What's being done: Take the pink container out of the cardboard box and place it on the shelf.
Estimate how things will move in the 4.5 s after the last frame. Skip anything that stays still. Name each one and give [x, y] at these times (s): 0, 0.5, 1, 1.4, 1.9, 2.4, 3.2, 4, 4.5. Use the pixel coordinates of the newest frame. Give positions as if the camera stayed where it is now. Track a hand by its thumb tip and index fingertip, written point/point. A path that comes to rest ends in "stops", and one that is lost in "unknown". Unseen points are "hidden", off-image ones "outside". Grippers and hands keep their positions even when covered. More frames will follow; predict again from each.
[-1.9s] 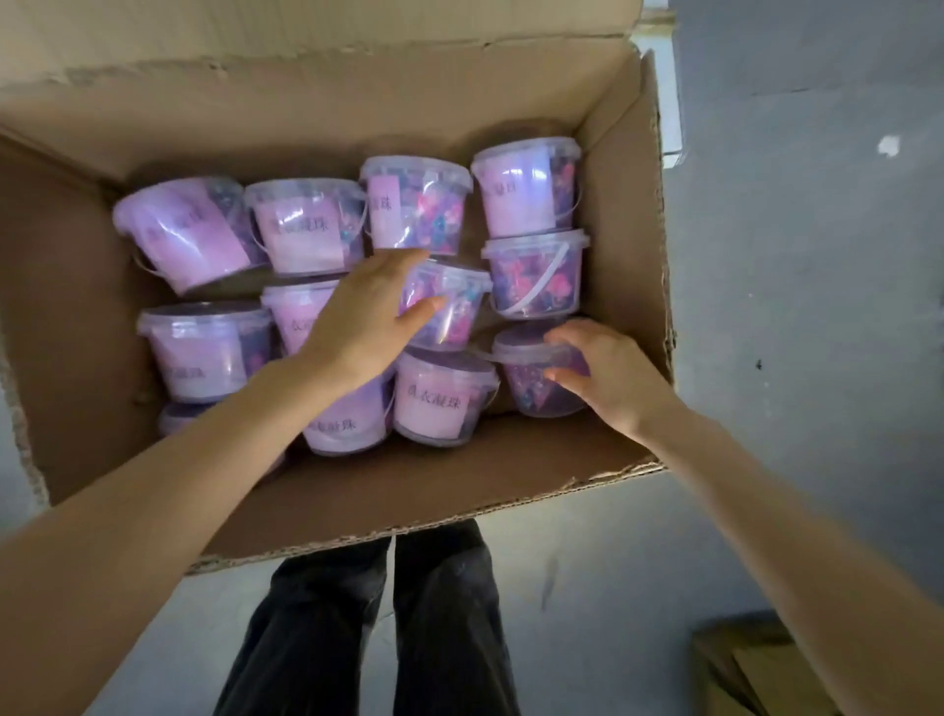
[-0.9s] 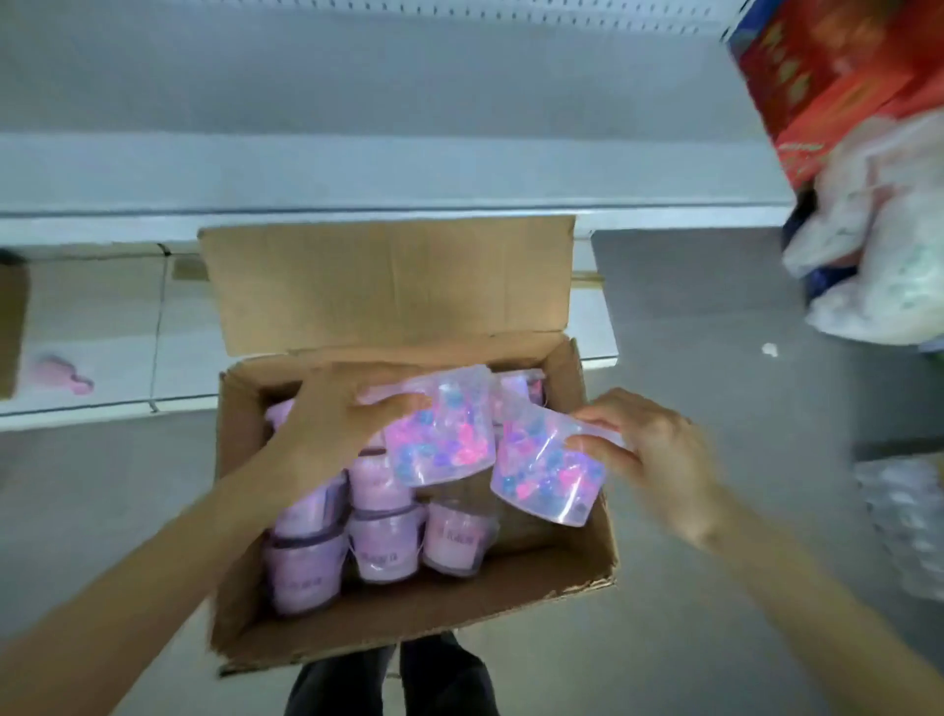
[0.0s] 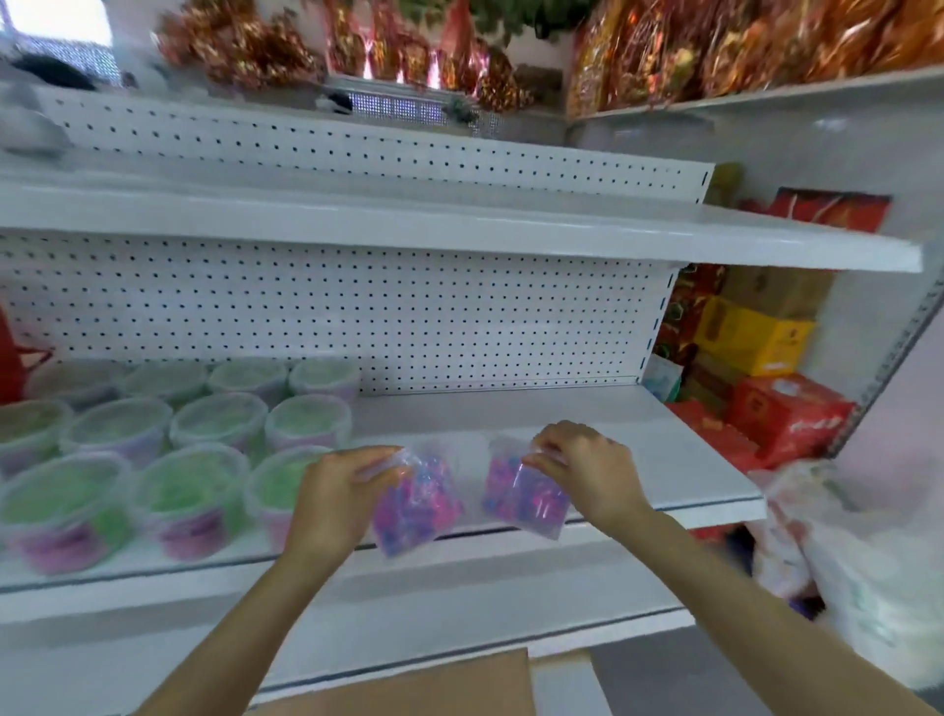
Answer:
pink laundry pod tub: [415, 502] [449, 460] [446, 450] [441, 443] [416, 410] [426, 414] [411, 412] [400, 395] [397, 389]
pink laundry pod tub: [527, 489] [527, 453] [526, 446] [519, 441] [510, 435] [503, 430] [503, 431] [478, 404] [457, 392]
left hand: [407, 474]/[414, 459] [448, 454]/[459, 429] [457, 460]/[443, 445] [428, 448]/[425, 419] [422, 441]/[411, 404] [439, 417]/[417, 394] [424, 423]/[431, 394] [394, 406]/[402, 376] [394, 399]/[397, 370]
right hand: [524, 449]/[538, 446] [524, 444]/[521, 431] [533, 472]/[516, 433] [527, 460]/[517, 417] [518, 450]/[509, 412] [507, 444]/[504, 408] [516, 448]/[504, 413] [490, 413]/[476, 388] [463, 401]/[452, 377]

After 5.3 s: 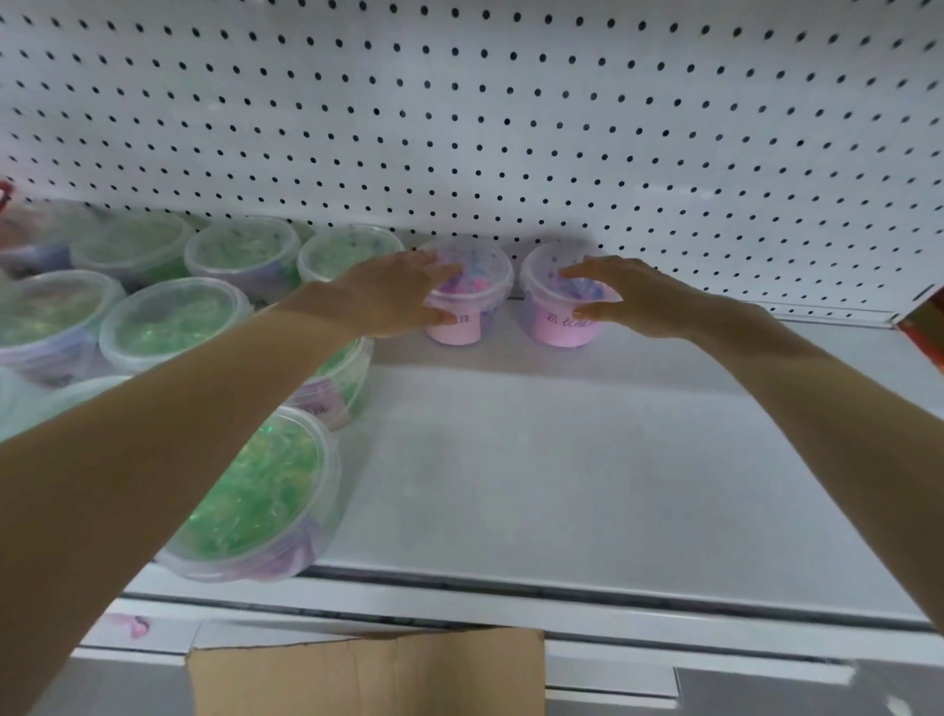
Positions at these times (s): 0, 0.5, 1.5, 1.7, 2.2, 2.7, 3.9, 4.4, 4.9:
pink laundry pod tub: hidden hidden outside outside outside outside outside outside [458, 463]
pink laundry pod tub: hidden hidden outside outside outside outside outside outside [652, 519]
left hand: [455, 312]/[463, 261] [448, 320]/[461, 266] [259, 667]/[317, 513] outside outside outside outside outside [452, 518]/[453, 458]
right hand: [574, 310]/[559, 269] [572, 312]/[555, 271] outside/[403, 529] outside outside outside outside [736, 712]/[728, 689] [664, 553]/[656, 499]

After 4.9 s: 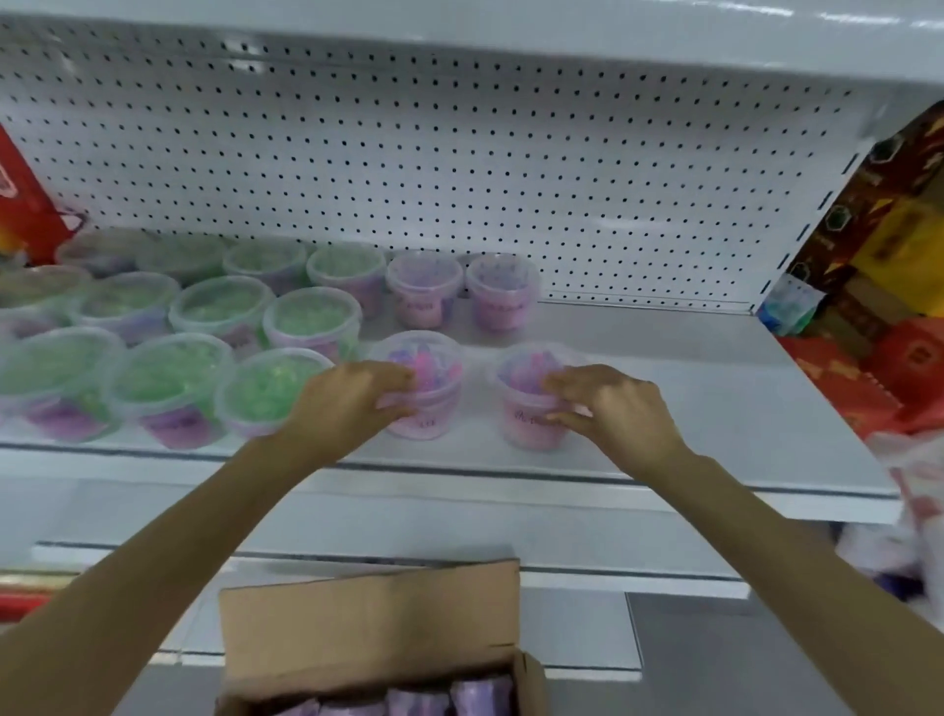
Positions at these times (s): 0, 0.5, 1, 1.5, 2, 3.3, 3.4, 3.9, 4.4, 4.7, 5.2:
pink laundry pod tub: [420, 384] [425, 377] [411, 351] [413, 343] [413, 341] [415, 331] stops
pink laundry pod tub: [535, 396] [520, 387] [516, 365] [514, 353] [502, 345] [505, 336] stops
left hand: [414, 406]/[415, 374] [420, 399]/[419, 349] [415, 365]/[403, 322] [409, 352]/[411, 313] [405, 363]/[416, 322] [330, 472]/[347, 397] [294, 529]/[317, 448] outside outside outside outside
right hand: [544, 417]/[542, 390] [517, 412]/[517, 365] [519, 389]/[516, 345] [518, 377]/[513, 328] [504, 360]/[499, 328] [441, 494]/[417, 378] [417, 550]/[386, 427] outside/[350, 696] outside outside outside

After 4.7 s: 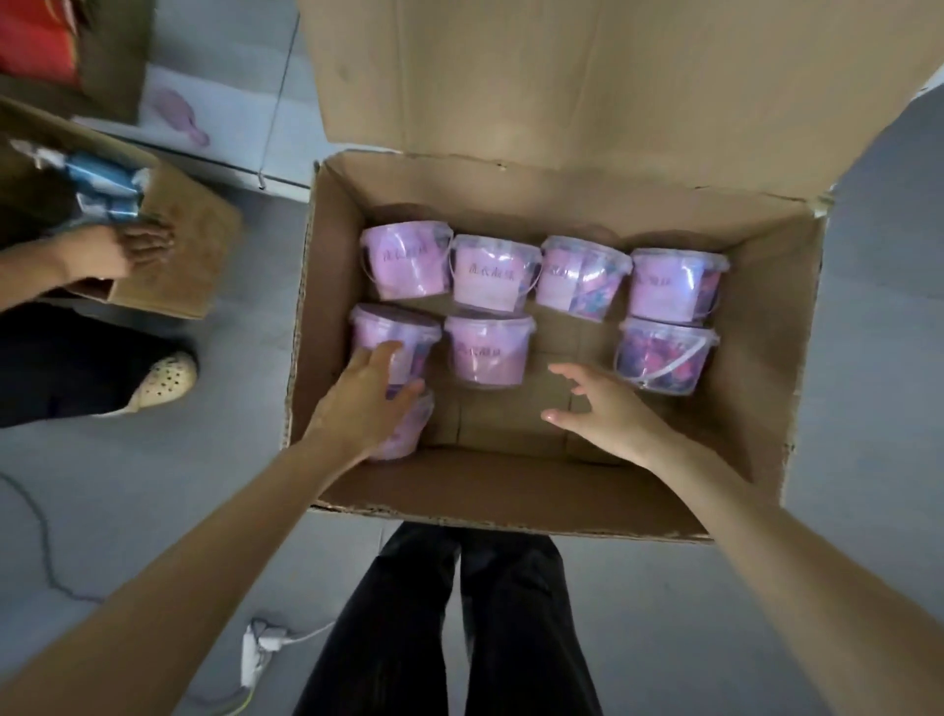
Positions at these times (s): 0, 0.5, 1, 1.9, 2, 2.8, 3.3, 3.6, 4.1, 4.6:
pink laundry pod tub: [395, 341] [407, 349] [417, 353] hidden hidden hidden hidden hidden hidden hidden
left hand: [418, 381]/[401, 342] [409, 335]/[400, 311] [426, 339]/[431, 318] unknown
right hand: [542, 412]/[548, 360] [501, 343]/[509, 311] [506, 338]/[507, 320] unknown

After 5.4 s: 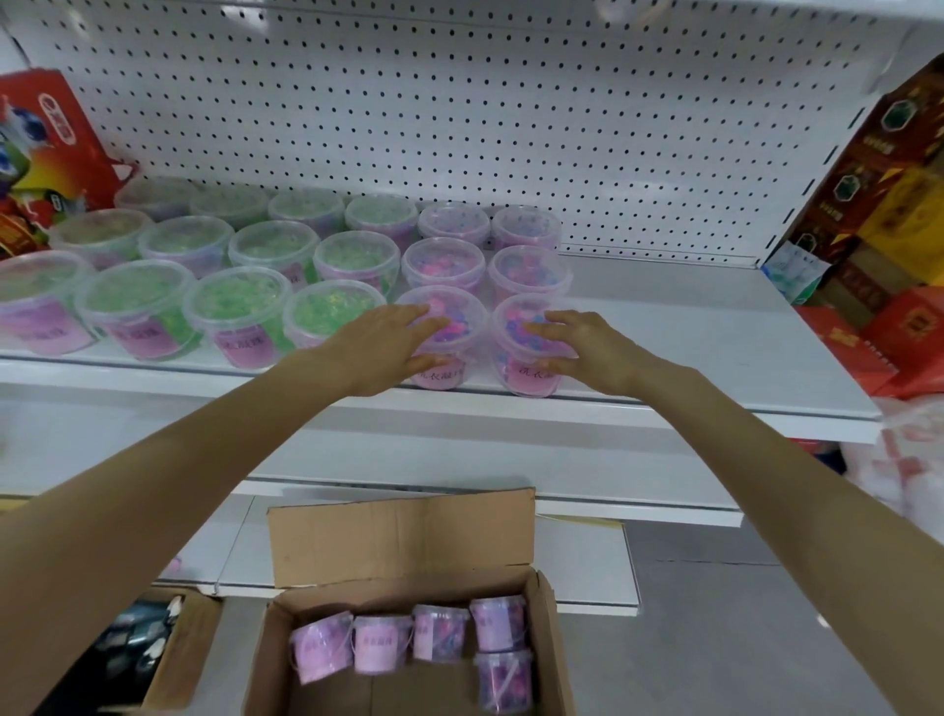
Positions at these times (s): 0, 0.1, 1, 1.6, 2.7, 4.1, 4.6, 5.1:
pink laundry pod tub: hidden hidden outside outside outside [628, 585] [759, 427] [667, 301]
pink laundry pod tub: [504, 681] [504, 681] [504, 681] [504, 681] [493, 687] [762, 542] [875, 382] [762, 306]
left hand: [442, 357]/[450, 314] [441, 359]/[449, 313] [338, 571]/[355, 497] outside outside [650, 545]/[605, 543] [775, 397]/[745, 369] [684, 291]/[676, 272]
right hand: [536, 363]/[525, 320] [536, 361]/[523, 320] [425, 567]/[433, 468] outside/[495, 691] [493, 676]/[497, 656] [799, 506]/[795, 502] [872, 345]/[869, 339] [762, 285]/[757, 277]

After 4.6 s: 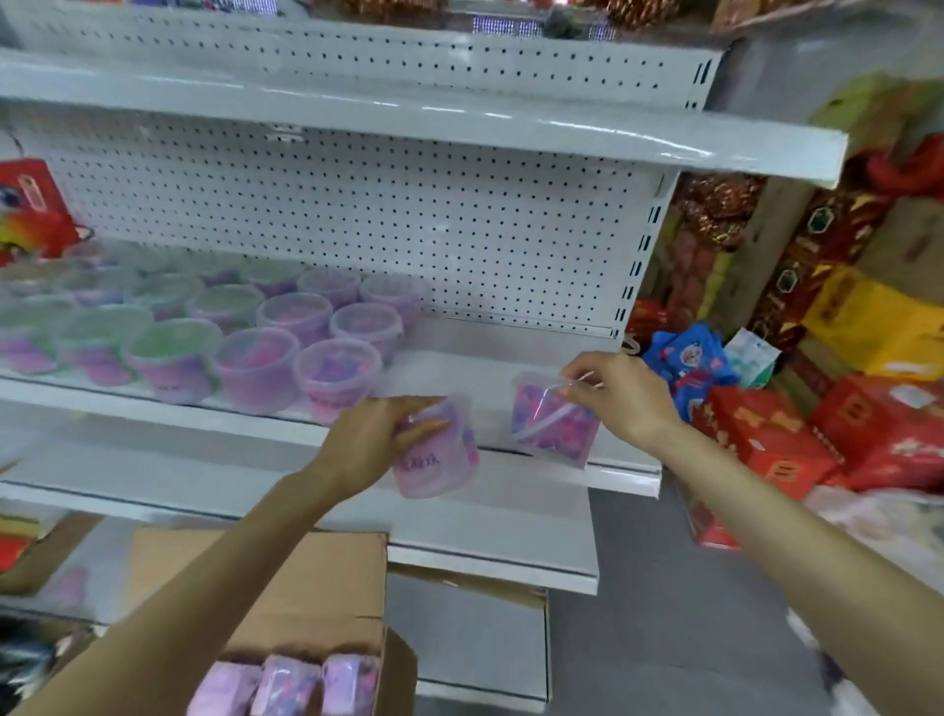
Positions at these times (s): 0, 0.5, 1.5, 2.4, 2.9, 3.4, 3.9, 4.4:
pink laundry pod tub: [435, 447] [463, 350] [461, 328] [457, 320] [459, 312] stops
pink laundry pod tub: [555, 418] [538, 360] [529, 353] [523, 336] [519, 328] [515, 316] stops
left hand: [446, 421]/[447, 399] [477, 344]/[483, 329] [457, 332]/[461, 311] [452, 325]/[457, 303] [461, 315]/[454, 301] [458, 310]/[451, 298] [453, 308]/[455, 288] [452, 310]/[454, 290]
right hand: [551, 385]/[559, 381] [537, 341]/[540, 335] [537, 375]/[522, 336] [524, 341]/[530, 315] [522, 334]/[520, 309] [525, 324]/[518, 299] [514, 320]/[511, 297] [513, 321]/[511, 297]

